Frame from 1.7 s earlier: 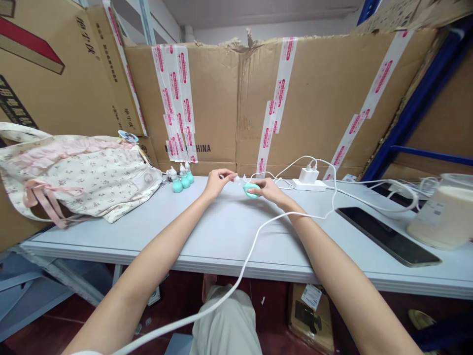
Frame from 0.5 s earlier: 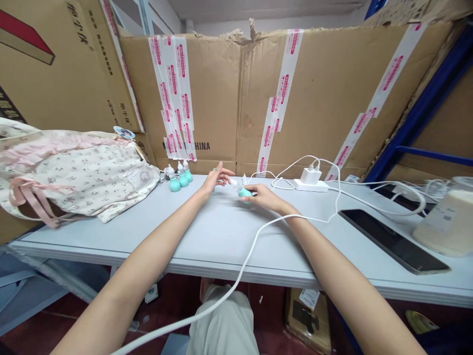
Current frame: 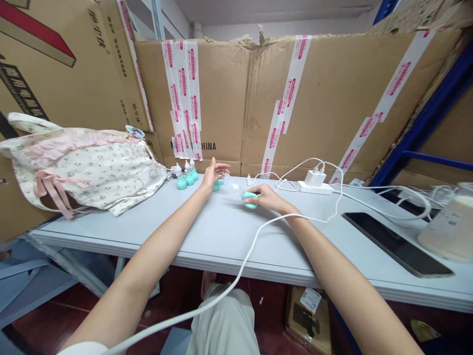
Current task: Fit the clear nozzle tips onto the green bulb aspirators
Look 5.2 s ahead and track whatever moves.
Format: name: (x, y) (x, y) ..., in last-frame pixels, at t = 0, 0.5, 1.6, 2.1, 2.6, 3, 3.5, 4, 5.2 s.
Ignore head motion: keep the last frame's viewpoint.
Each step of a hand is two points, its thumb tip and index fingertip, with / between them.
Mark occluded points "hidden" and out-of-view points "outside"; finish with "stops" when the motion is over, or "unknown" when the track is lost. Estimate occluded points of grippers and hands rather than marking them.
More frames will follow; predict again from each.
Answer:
green bulb aspirator: (250, 200) (252, 185) (172, 176) stops
left hand: (214, 155)/(229, 168) (250, 181)/(246, 178) (171, 171)/(167, 170) unknown
right hand: (244, 201)/(246, 202) (247, 186)/(246, 181) (243, 203)/(240, 201) (244, 206)/(240, 202) (245, 205)/(240, 202) (249, 190)/(246, 184) (250, 179)/(251, 178) (241, 173)/(240, 170) (239, 178)/(240, 178)

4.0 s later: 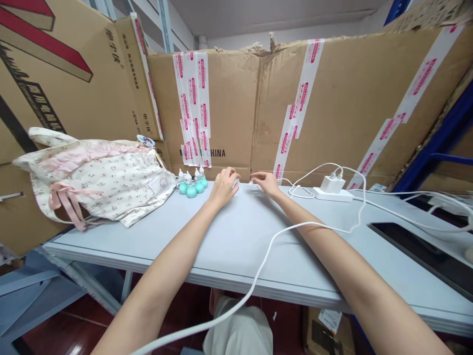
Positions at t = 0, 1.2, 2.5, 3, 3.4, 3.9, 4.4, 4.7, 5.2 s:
clear nozzle tip: hidden hidden (250, 192) (252, 192) (254, 192) (252, 189) (256, 190) (253, 189) (263, 188)
left hand: (237, 184)/(240, 178) (225, 170)/(222, 157) (252, 195)/(252, 191) (253, 194)/(254, 191) (254, 191)/(257, 189) (254, 187)/(255, 186) (257, 190)/(258, 188) (257, 190)/(257, 188) (264, 189)/(263, 185)
right hand: (253, 180)/(251, 178) (250, 185)/(251, 186) (253, 194)/(254, 194) (255, 195)/(251, 190) (254, 192)/(252, 190) (254, 189)/(253, 188) (255, 189)/(254, 189) (255, 188)/(255, 189) (260, 187)/(254, 186)

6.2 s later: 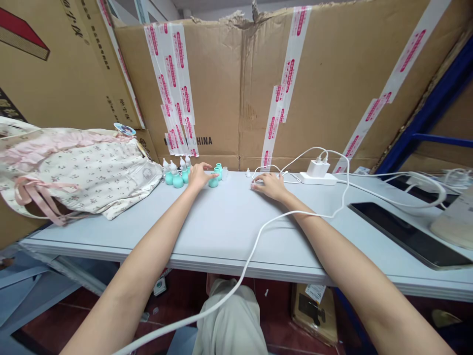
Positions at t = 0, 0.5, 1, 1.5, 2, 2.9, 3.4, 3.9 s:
clear nozzle base tube: hidden hidden hidden (216, 166) (207, 152) (234, 178) stops
left hand: (217, 174)/(211, 168) (212, 164)/(209, 166) (216, 172)/(210, 167) (220, 167)/(217, 161) (205, 152)/(211, 158) (233, 175)/(234, 184) (234, 177)/(237, 188) (240, 171)/(241, 182)
right hand: (253, 184)/(254, 183) (249, 163)/(246, 163) (227, 177)/(224, 172) (219, 161)/(222, 162) (230, 178)/(231, 177) (238, 176)/(238, 177) stops

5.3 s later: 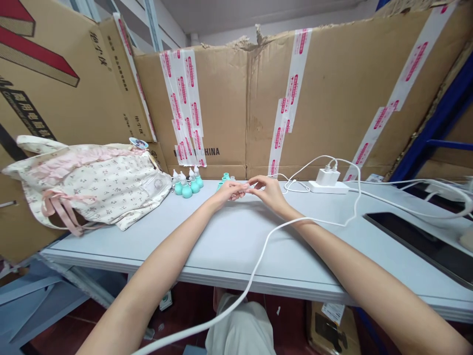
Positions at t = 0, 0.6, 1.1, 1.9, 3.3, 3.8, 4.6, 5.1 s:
clear nozzle tip: hidden hidden hidden hidden (258, 193) (253, 182) (253, 184) (254, 187)
left hand: (250, 185)/(246, 195) (252, 187)/(245, 198) (253, 188)/(248, 196) (251, 191)/(248, 198) (250, 187)/(249, 191) (251, 186)/(243, 186) (250, 186)/(247, 186) (251, 189)/(250, 189)
right hand: (246, 189)/(248, 185) (246, 193)/(247, 189) (248, 192)/(248, 188) (248, 193)/(248, 191) (259, 195)/(256, 191) (251, 181)/(253, 178) (250, 183)/(254, 183) (250, 187)/(253, 185)

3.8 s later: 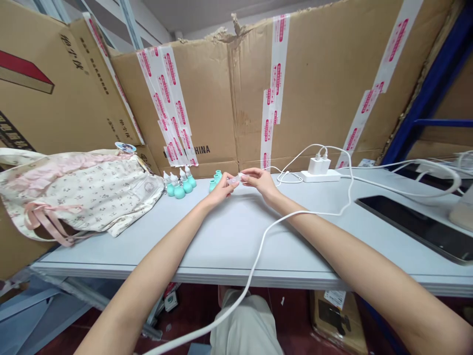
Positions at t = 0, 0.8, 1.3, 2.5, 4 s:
green bulb aspirator: (212, 186) (212, 186) (212, 186) (212, 186) (230, 195)
left hand: (240, 181)/(233, 182) (240, 181)/(237, 182) (240, 184)/(241, 184) (224, 187)/(214, 173) (240, 193)/(241, 191)

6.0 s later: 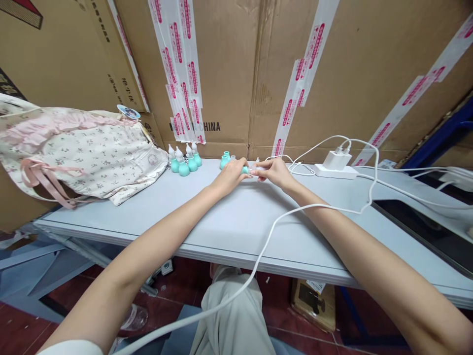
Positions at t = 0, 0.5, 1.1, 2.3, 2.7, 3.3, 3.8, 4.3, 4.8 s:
green bulb aspirator: (243, 171) (243, 169) (249, 164) (244, 194) (244, 192) (247, 176) (245, 178) (191, 158) (193, 164)
clear nozzle tip: (256, 172) (258, 168) (253, 141) (227, 179) (228, 176) (243, 154) (245, 156) (195, 146) (194, 145)
clear nozzle base tube: (251, 172) (253, 169) (251, 149) (232, 185) (233, 181) (244, 162) (246, 164) hidden hidden
left hand: (250, 176)/(248, 170) (254, 174)/(251, 160) (245, 150)/(254, 149) (210, 136)/(231, 146) (223, 144)/(236, 156) (229, 145)/(237, 150) (247, 166)/(244, 163) (206, 148)/(199, 147) (204, 156)/(200, 154)
right hand: (247, 172)/(250, 171) (249, 170)/(251, 162) (246, 168)/(242, 165) (242, 196)/(246, 200) (242, 196)/(246, 197) (243, 182)/(242, 174) (242, 183)/(241, 171) (241, 187)/(238, 179) (241, 188)/(237, 187)

